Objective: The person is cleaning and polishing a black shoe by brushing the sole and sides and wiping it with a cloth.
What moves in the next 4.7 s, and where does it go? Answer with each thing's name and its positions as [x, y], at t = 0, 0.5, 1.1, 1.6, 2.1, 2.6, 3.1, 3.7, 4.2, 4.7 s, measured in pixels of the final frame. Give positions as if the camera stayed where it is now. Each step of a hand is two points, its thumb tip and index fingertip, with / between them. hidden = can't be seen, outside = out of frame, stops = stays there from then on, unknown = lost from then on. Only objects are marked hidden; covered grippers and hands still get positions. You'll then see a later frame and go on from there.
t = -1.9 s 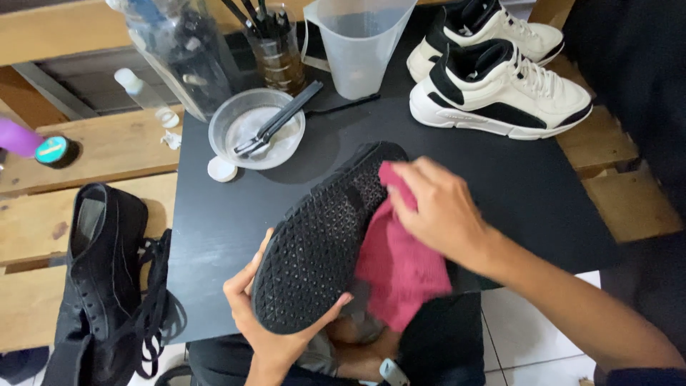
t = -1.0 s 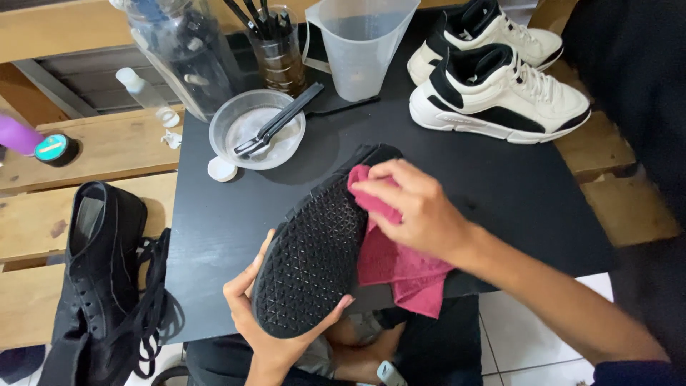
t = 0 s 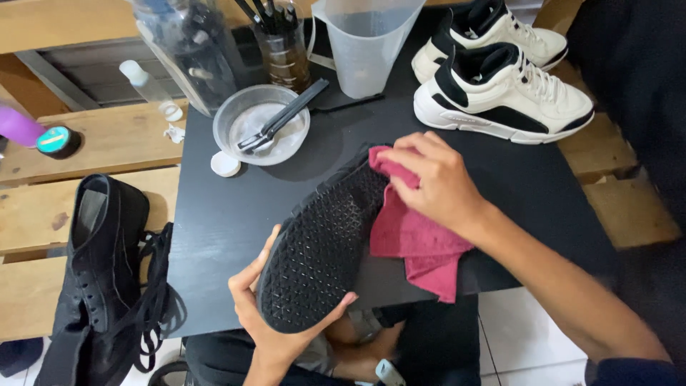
black shoe: [324, 236] [323, 236] [324, 232] [328, 240] [338, 281] [338, 298] [342, 309] [341, 283] [332, 280] [341, 264]
pink cloth: [415, 227] [418, 249] [424, 223] [423, 233] [443, 262] [433, 254] [437, 251] [446, 256] [433, 234] [476, 213]
left hand: [348, 299]/[267, 256] [347, 299]/[263, 257] [346, 292]/[261, 251] [350, 299]/[265, 260] [360, 327]/[267, 294] [356, 342]/[270, 322] [364, 358]/[269, 334] [349, 347]/[271, 309] [353, 337]/[266, 292] [350, 334]/[263, 280]
right hand: [392, 179]/[375, 162] [403, 196]/[389, 173] [408, 177]/[394, 157] [399, 180]/[384, 167] [402, 208]/[388, 199] [391, 211]/[376, 206] [402, 198]/[390, 188] [409, 200]/[395, 185] [385, 226]/[380, 219] [462, 159]/[457, 141]

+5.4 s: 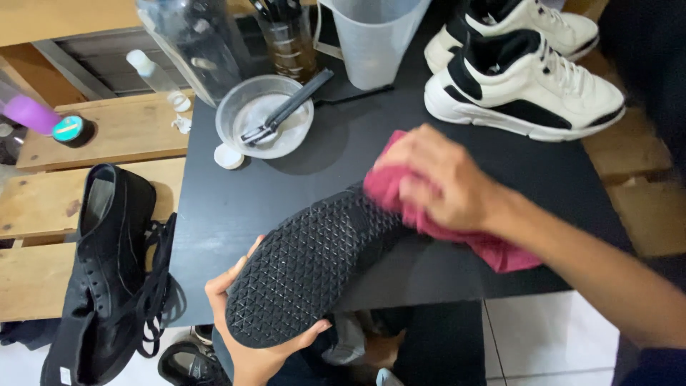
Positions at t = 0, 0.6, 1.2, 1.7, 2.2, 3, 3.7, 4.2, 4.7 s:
black shoe: [319, 249] [316, 237] [317, 243] [314, 235] [281, 222] [236, 249] [212, 264] [195, 271] [222, 269]
pink cloth: [439, 209] [417, 195] [406, 221] [413, 219] [432, 198] [335, 257] [539, 271] [519, 210] [252, 382]
left hand: [327, 325]/[245, 261] [330, 306]/[250, 238] [328, 305]/[253, 239] [325, 307]/[249, 235] [286, 291]/[199, 213] unknown
right hand: [401, 183]/[385, 169] [368, 229]/[349, 220] [350, 202]/[343, 193] [371, 175]/[358, 151] [448, 160]/[440, 119] [313, 265]/[304, 214] [558, 295]/[565, 269] [543, 224]/[559, 199] outside

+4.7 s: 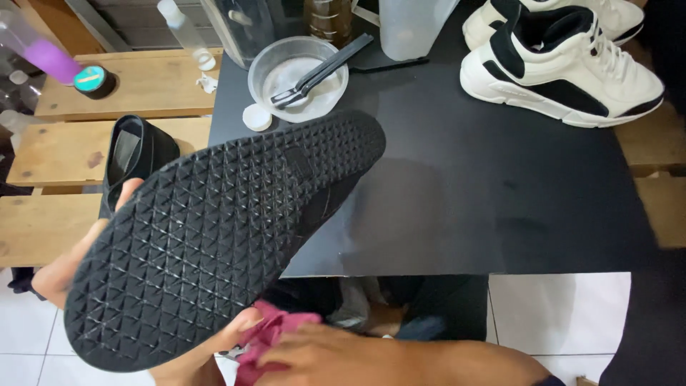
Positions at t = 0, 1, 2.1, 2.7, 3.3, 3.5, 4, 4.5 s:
black shoe: [244, 228] [325, 224] [326, 216] [337, 215] [355, 209] [344, 230] [388, 172] [375, 175]
pink cloth: [273, 338] [408, 163] [380, 193] [373, 204] [367, 231] [372, 207] [349, 251] [359, 255]
right hand: [291, 384]/[257, 377] [387, 192]/[381, 158] [364, 199]/[366, 185] [355, 212]/[360, 206] [337, 263]/[336, 253] [342, 235]/[331, 225] [327, 279]/[315, 277] [322, 307]/[311, 299]

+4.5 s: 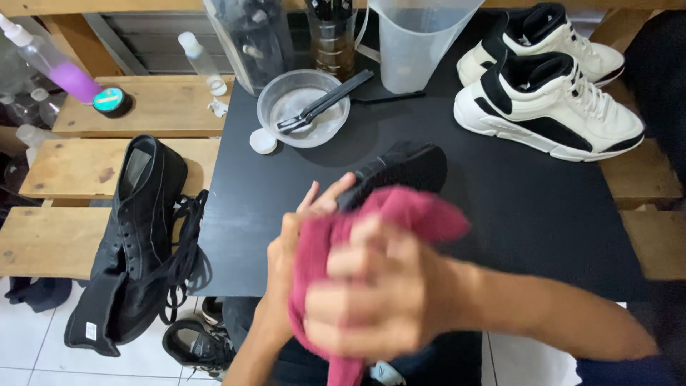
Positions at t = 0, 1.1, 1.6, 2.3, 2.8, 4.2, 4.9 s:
black shoe: [375, 188] [353, 221] [347, 209] [344, 214] [352, 218] [341, 217] [329, 199]
pink cloth: [359, 257] [393, 173] [362, 218] [384, 198] [379, 210] [415, 164] [436, 139]
left hand: [361, 275]/[331, 204] [379, 279]/[311, 217] [366, 277]/[303, 203] [365, 273]/[294, 211] [364, 285]/[298, 221] [355, 281]/[286, 212] [324, 271]/[257, 201]
right hand: [325, 303]/[315, 295] [387, 211]/[374, 203] [354, 264]/[339, 242] [384, 246]/[370, 221] [358, 263]/[337, 231] [400, 189]/[389, 161] [437, 145]/[434, 123]

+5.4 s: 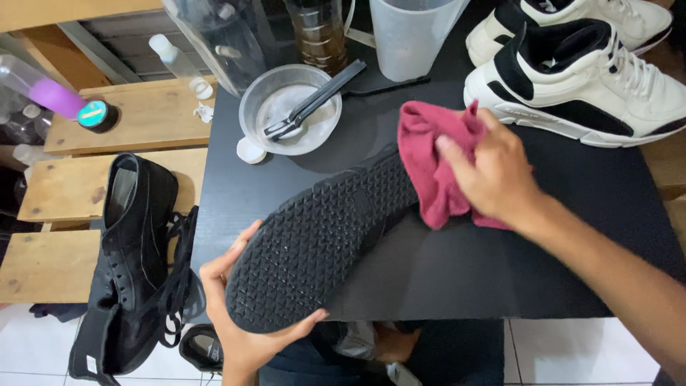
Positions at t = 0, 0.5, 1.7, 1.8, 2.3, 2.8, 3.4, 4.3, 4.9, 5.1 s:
black shoe: [327, 231] [322, 233] [361, 220] [364, 217] [363, 221] [360, 214] [356, 209] [374, 196] [399, 192] [400, 190]
pink cloth: [445, 163] [447, 148] [491, 172] stops
black cleaning brush: [317, 98] [317, 98] [317, 98] [317, 98] [300, 111] [299, 88] [305, 83] [365, 61] [443, 254] [448, 264]
left hand: [323, 314]/[241, 247] [314, 317]/[233, 254] [361, 328]/[361, 289] [354, 331]/[362, 290] [358, 317]/[356, 272] [349, 315]/[344, 251] [356, 291]/[338, 234] [384, 286]/[362, 240] [418, 282]/[400, 230] [425, 286]/[401, 228]
right hand: [439, 151]/[441, 136] [448, 146]/[448, 122] [414, 213]/[382, 170] [416, 210]/[385, 167] [322, 99]/[306, 95] [327, 81]/[322, 76] [336, 91]/[320, 84] [386, 55]/[378, 87] [416, 224]/[467, 233] [428, 230]/[470, 241]

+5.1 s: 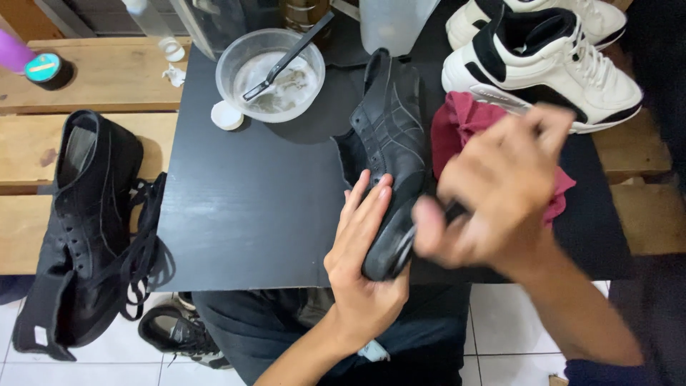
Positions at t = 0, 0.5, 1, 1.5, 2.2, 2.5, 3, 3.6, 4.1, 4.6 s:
black cleaning brush: [437, 222] [449, 199] [448, 212] [444, 208] [451, 214] [458, 219] [470, 202] stops
left hand: [409, 250]/[392, 191] [407, 249]/[390, 189] [410, 250]/[385, 197] [410, 252]/[379, 202] [411, 253]/[385, 203] [413, 262]/[401, 203] [420, 258]/[407, 200] [418, 256]/[391, 195] [420, 250]/[388, 205] [422, 251]/[397, 208]
right hand: [420, 190]/[457, 202] [427, 188]/[466, 198] [427, 203]/[458, 213] [432, 191]/[464, 203] [442, 182]/[476, 195] [447, 193]/[479, 203] [461, 175]/[490, 187] [448, 181]/[483, 191] [452, 170]/[484, 180] [453, 172]/[485, 183]

